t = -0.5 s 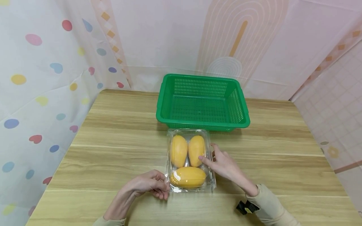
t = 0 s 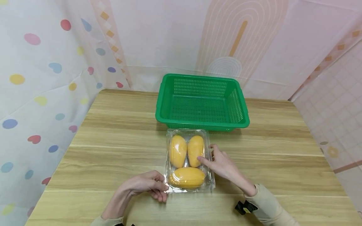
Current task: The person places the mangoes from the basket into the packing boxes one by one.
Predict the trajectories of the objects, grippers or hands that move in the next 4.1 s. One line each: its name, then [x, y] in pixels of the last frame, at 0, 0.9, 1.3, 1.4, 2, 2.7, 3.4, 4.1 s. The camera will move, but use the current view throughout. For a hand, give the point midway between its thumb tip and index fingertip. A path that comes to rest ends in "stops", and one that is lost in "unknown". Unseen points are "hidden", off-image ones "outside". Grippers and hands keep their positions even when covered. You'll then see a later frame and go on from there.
left hand: [159, 190] [156, 137] [160, 135] stops

